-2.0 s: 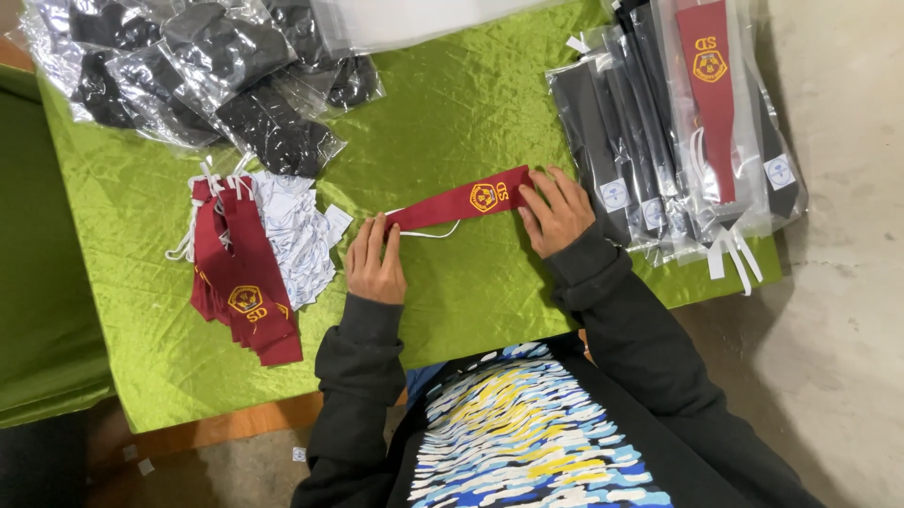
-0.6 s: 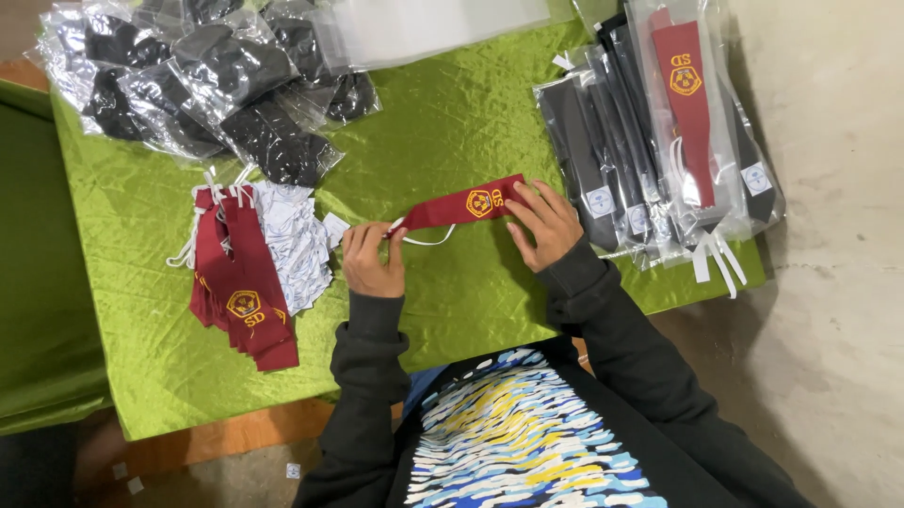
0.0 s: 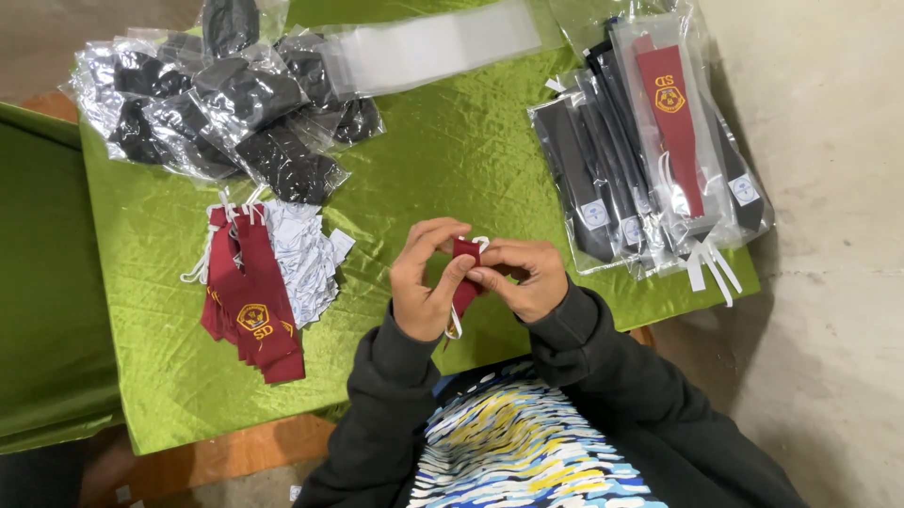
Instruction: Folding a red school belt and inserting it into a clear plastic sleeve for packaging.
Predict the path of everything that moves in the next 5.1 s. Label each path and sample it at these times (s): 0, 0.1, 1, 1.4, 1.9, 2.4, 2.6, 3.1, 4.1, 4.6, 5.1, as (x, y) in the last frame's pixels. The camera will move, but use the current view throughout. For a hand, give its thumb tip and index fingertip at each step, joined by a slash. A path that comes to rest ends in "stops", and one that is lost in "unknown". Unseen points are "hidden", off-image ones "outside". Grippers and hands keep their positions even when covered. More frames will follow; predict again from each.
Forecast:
left hand: (468, 253)/(470, 232) (458, 255)/(474, 238) (458, 284)/(482, 275) (475, 290)/(490, 278) (462, 291)/(478, 290) (466, 296)/(461, 327) (463, 296)/(442, 322) (473, 297)/(454, 277) (491, 312)/(481, 291) stops
right hand: (466, 270)/(468, 271) (471, 257)/(471, 258) (472, 237)/(471, 220) (470, 221)/(471, 208) (464, 216)/(459, 206) (461, 206)/(456, 198) (461, 206)/(457, 196) (459, 204)/(457, 195) (505, 56)/(502, 36) (526, 75)/(524, 68) (496, 100)/(494, 86)

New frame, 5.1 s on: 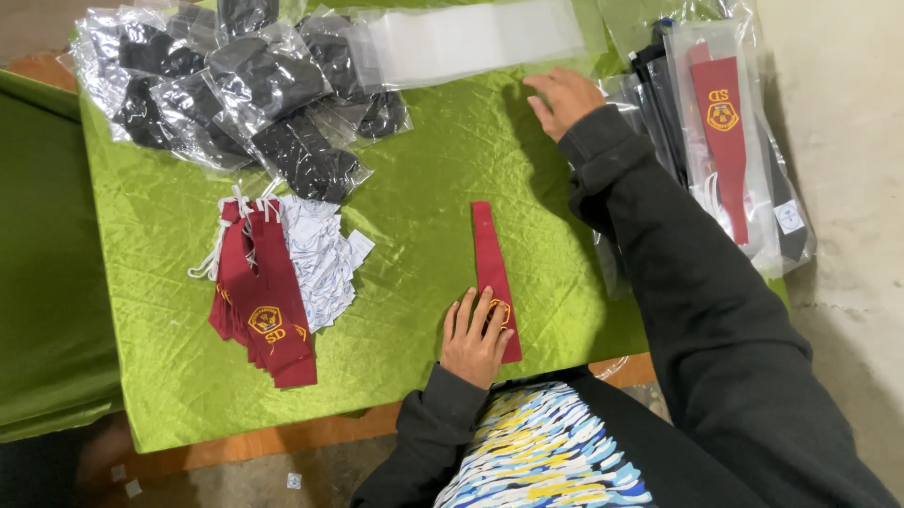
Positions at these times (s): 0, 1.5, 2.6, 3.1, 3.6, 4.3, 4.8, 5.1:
clear plastic sleeve: hidden (467, 88) (466, 101) (469, 106) (474, 106) stops
left hand: (511, 328)/(503, 306) (451, 194)/(440, 181) (468, 197)/(459, 199) (464, 200)/(468, 194) (472, 202)/(467, 205) stops
right hand: (530, 101)/(528, 84) (510, 203)/(492, 183) (486, 305)/(481, 280) (486, 303)/(482, 279) (487, 304)/(484, 281) (497, 204)/(504, 192) stops

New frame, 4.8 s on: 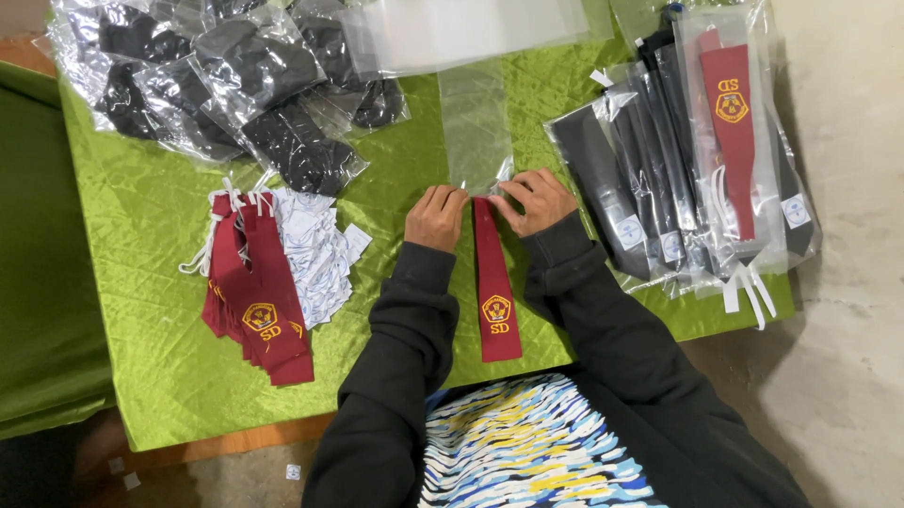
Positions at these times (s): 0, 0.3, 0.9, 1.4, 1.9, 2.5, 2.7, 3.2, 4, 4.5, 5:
clear plastic sleeve: (473, 102) (472, 102) (466, 100) (476, 94) (477, 97) (465, 106) (471, 105) (473, 111) (475, 146) (474, 156) (473, 169)
left hand: (468, 195)/(464, 196) (469, 196)/(464, 196) (471, 195)/(463, 196) (462, 182)/(464, 180) (463, 189)/(470, 184) (461, 202)/(466, 201) (462, 205)/(467, 203) (463, 215)/(471, 213) (463, 252)/(472, 251) (465, 258)/(477, 259) (476, 277)/(481, 275)
right hand: (493, 198)/(502, 189) (496, 194)/(503, 189) (498, 188)/(497, 187) (490, 172)/(498, 175) (490, 184)/(502, 188) (488, 200)/(500, 198) (501, 249)/(505, 233) (481, 345)/(478, 315) stops

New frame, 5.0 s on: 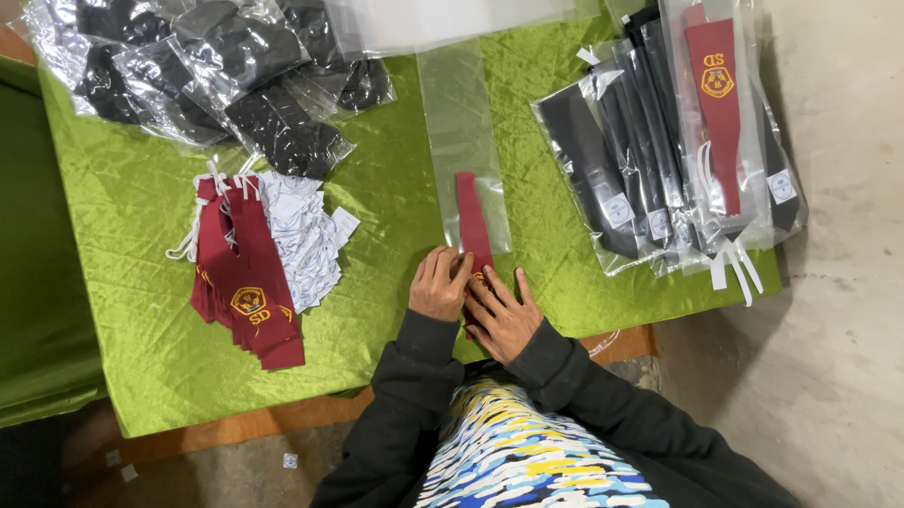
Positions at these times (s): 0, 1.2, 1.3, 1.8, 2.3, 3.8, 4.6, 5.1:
red school belt with yellow SD emblem: (476, 253) (476, 252) (475, 251) (478, 245) (474, 235) (472, 214) stops
clear plastic sleeve: (460, 151) (463, 181) stops
left hand: (465, 259)/(470, 258) (464, 299)/(474, 292) (463, 300)/(475, 293) (457, 299)/(474, 291) stops
right hand: (466, 324)/(461, 297) (470, 348)/(468, 329) (470, 346)/(468, 328) (477, 346)/(474, 323) (476, 326)/(476, 306) (485, 336)/(483, 315) (483, 325)/(482, 305) (485, 297)/(491, 296)

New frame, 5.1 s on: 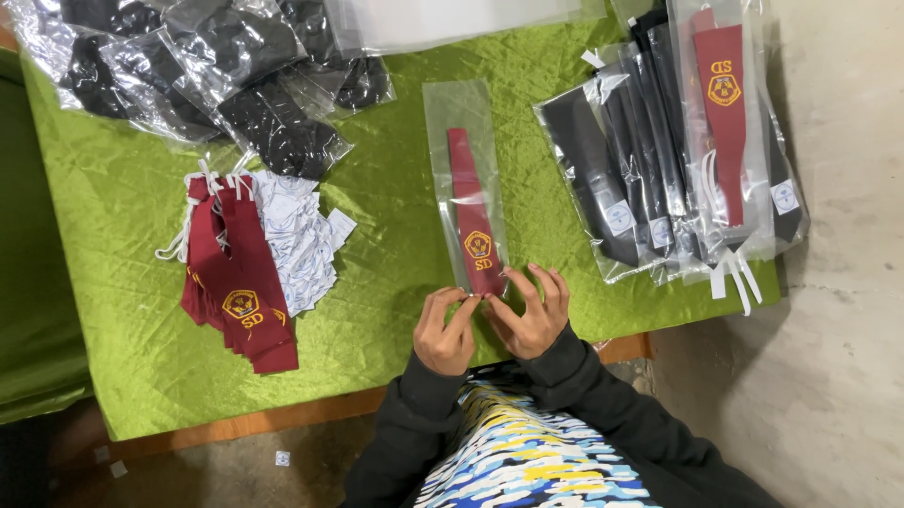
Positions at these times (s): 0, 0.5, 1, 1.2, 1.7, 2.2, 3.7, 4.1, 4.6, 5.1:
red school belt with yellow SD emblem: (472, 213) (473, 214) (470, 204) (468, 197) (465, 188) (468, 189) (467, 214) (464, 206) (490, 280) (505, 320)
clear plastic sleeve: (466, 188) (464, 187) (464, 188) (463, 188) (464, 191) (465, 192) (465, 219) (464, 210) (492, 293) (489, 320)
left hand: (456, 300)/(479, 295) (463, 301)/(478, 297) (463, 304)/(478, 300) (463, 307)/(480, 302) (463, 309)/(482, 304) (461, 307)/(481, 304) (503, 327)/(482, 300) (478, 305)/(480, 296) (501, 378)/(517, 361) (485, 356)/(458, 289)
right hand: (484, 301)/(491, 301) (483, 325)/(484, 303) (478, 324)/(486, 290) (475, 323)/(481, 282) (473, 319)/(479, 273) (476, 322)/(488, 273) (501, 316)/(502, 296) (507, 317)/(508, 291) (505, 342)/(504, 300) (470, 356)/(464, 319)

